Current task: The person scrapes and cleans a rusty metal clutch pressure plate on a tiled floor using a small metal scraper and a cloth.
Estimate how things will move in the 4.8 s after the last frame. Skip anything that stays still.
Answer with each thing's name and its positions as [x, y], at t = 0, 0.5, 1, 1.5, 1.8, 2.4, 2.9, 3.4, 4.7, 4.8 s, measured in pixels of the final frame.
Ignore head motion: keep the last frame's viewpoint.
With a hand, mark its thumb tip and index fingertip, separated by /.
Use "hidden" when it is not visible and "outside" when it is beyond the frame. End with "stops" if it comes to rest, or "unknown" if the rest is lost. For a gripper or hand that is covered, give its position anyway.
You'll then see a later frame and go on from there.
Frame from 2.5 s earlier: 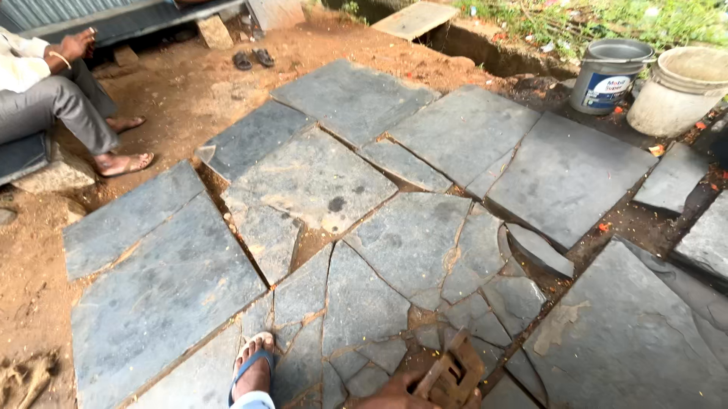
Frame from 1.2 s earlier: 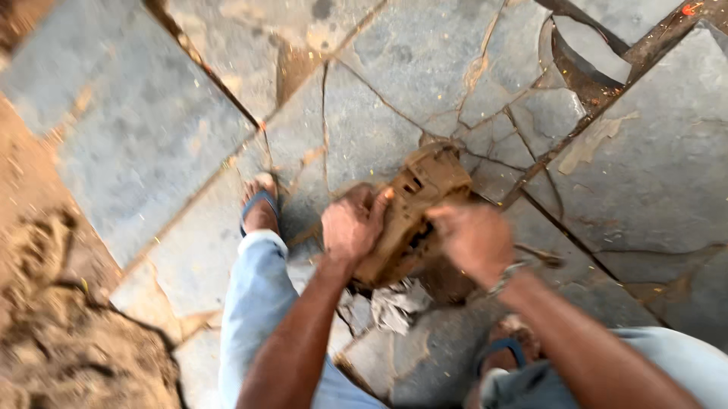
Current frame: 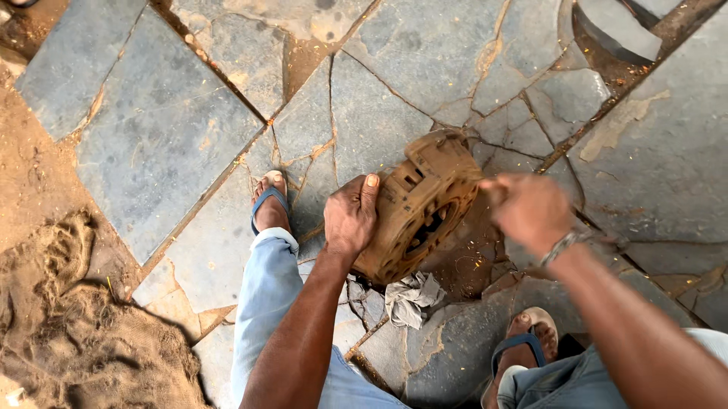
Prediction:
rusty clutch pressure plate: [416, 209] [419, 211] [419, 213] [418, 216] [419, 216] [424, 212] [426, 210] [430, 220] [436, 209] [435, 205]
metal spanner used as a scraper: [546, 211] [525, 228] [504, 243] [532, 214] [545, 202] [549, 213] [504, 250] [555, 222] [529, 212] [529, 214]
left hand: [374, 177]/[371, 193] [380, 175]/[375, 189] [377, 178]/[374, 195] [378, 178]/[374, 196] [381, 182]/[374, 199] [397, 183]/[395, 192] [394, 184]/[390, 190] [404, 196]/[399, 200] [404, 180]/[398, 199] [403, 179]/[399, 195]
right hand: [478, 206]/[473, 212] [461, 215]/[475, 228] [449, 225]/[461, 232] [461, 201]/[480, 218] [478, 205]/[469, 199] [478, 198]/[490, 209] [466, 219]/[473, 227] [481, 198]/[487, 210] [450, 197]/[475, 213] [457, 194]/[472, 209]

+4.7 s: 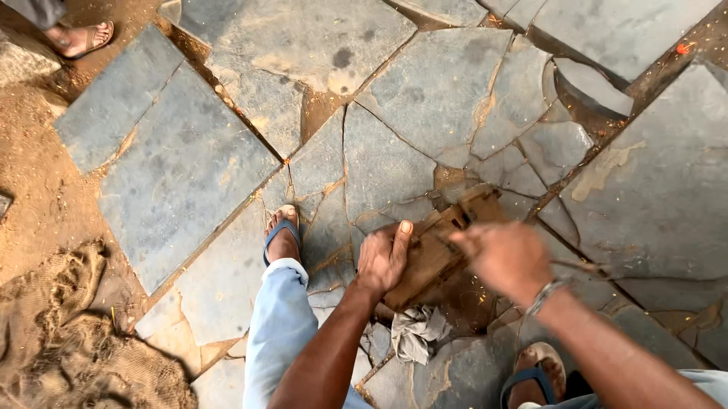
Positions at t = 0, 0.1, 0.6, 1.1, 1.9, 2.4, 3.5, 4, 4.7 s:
rusty clutch pressure plate: [438, 248] [437, 243] [439, 251] [443, 245] [434, 251] [429, 258] [427, 248] [421, 248] [431, 254]
metal spanner used as a scraper: [523, 252] [523, 254] [521, 262] [565, 235] [510, 256] [510, 254] [524, 240] [494, 259] [535, 247]
left hand: [409, 220]/[403, 237] [409, 219]/[404, 234] [403, 219]/[404, 233] [408, 223]/[403, 237] [432, 257]/[396, 242] [440, 243]/[402, 240] [415, 240]/[384, 236] [393, 230]/[371, 245] [384, 230]/[371, 239]
right hand: [452, 236]/[475, 252] [458, 234]/[471, 248] [469, 234]/[465, 237] [473, 239]/[485, 248] [473, 240]/[485, 251] [463, 230]/[486, 246] [472, 221]/[492, 239] [452, 236]/[472, 256] [500, 231]/[518, 243]

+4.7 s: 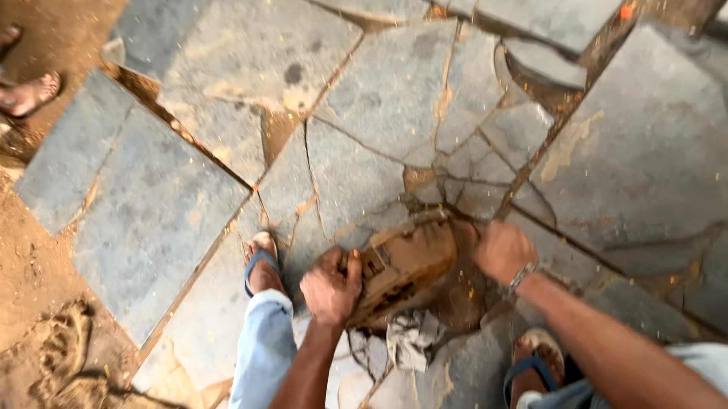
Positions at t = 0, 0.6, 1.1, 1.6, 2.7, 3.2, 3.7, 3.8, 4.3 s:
rusty clutch pressure plate: [404, 270] [402, 278] [403, 270] [404, 275] [406, 274] [409, 279] [408, 279] [409, 284] [410, 285]
metal spanner used as a scraper: [503, 248] [493, 275] [486, 297] [490, 282] hidden [518, 269] [504, 277] [506, 274] [516, 257]
left hand: [353, 253]/[342, 264] [350, 261]/[338, 277] [351, 255]/[340, 270] [352, 261]/[341, 276] [361, 252]/[352, 266] [363, 259]/[355, 271] [366, 255]/[361, 274] [366, 253]/[361, 268] [371, 261]/[366, 273]
right hand: [468, 237]/[488, 246] [458, 250]/[474, 266] [457, 272]/[465, 280] [455, 267]/[466, 272] [440, 296]/[437, 288] [487, 267]/[486, 263] [461, 256]/[470, 270] [455, 265]/[454, 262] [467, 238]/[489, 254]

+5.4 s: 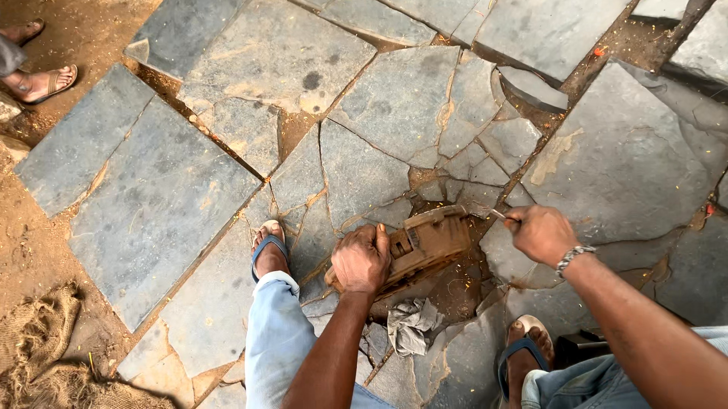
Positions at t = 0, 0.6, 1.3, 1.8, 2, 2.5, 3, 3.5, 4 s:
metal spanner used as a scraper: [526, 227] [514, 235] [495, 249] [493, 250] [484, 252] [477, 257] [460, 267] [463, 255] [476, 245]
right hand: [508, 224]/[502, 221] [492, 231]/[489, 224] [472, 239]/[470, 238] [469, 238]/[465, 233] [471, 245]/[463, 241] [463, 245]/[457, 241] [432, 255]/[426, 252] [433, 241]/[435, 240] [437, 225]/[436, 227]

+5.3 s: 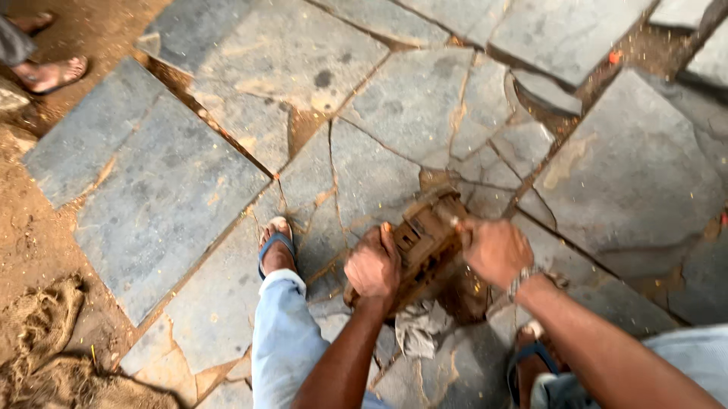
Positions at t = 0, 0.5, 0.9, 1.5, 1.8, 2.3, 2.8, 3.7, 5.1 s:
rusty clutch pressure plate: [419, 248] [411, 247] [408, 248] [402, 261] [374, 271] [412, 295] [427, 245] [409, 233] [411, 230]
metal spanner used as a scraper: [498, 250] [486, 239] [488, 239] [473, 252] [452, 266] [450, 275] [448, 284] [483, 210] [471, 207]
left hand: [385, 223]/[382, 237] [375, 232]/[371, 243] [364, 241]/[358, 255] [352, 251]/[349, 267] [320, 286]/[323, 294] [432, 260]/[403, 254] [430, 255]/[411, 226] [387, 205]/[386, 225] [383, 202]/[384, 225]
right hand: [470, 225]/[466, 227] [464, 234]/[461, 232] [469, 241]/[471, 240] [460, 233]/[460, 240] [437, 245]/[433, 255] [444, 272]/[425, 268] [458, 245]/[449, 243] [439, 197]/[439, 205] [432, 202]/[435, 212]

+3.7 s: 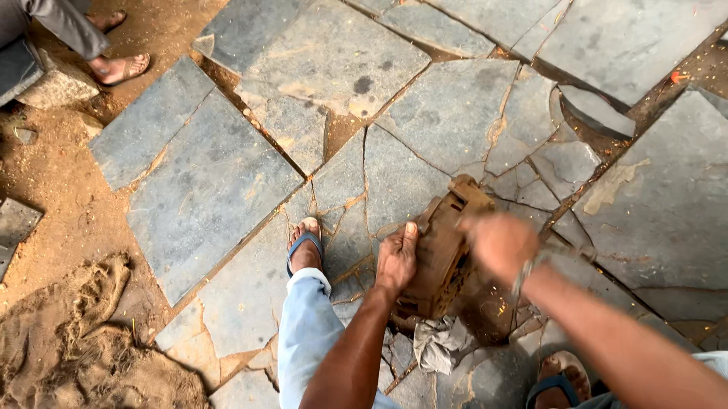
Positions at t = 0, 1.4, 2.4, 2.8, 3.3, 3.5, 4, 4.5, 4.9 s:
metal spanner used as a scraper: [518, 236] [505, 232] [520, 227] [521, 224] [513, 261] [524, 252] [535, 246] [518, 277] [515, 291]
right hand: [471, 219]/[472, 227] [464, 223]/[467, 234] [459, 226]/[475, 240] [475, 230]/[489, 237] [474, 252]/[485, 261] [476, 244]/[477, 256] [484, 233]/[499, 250] [472, 262]/[467, 261] [476, 283]/[485, 287]

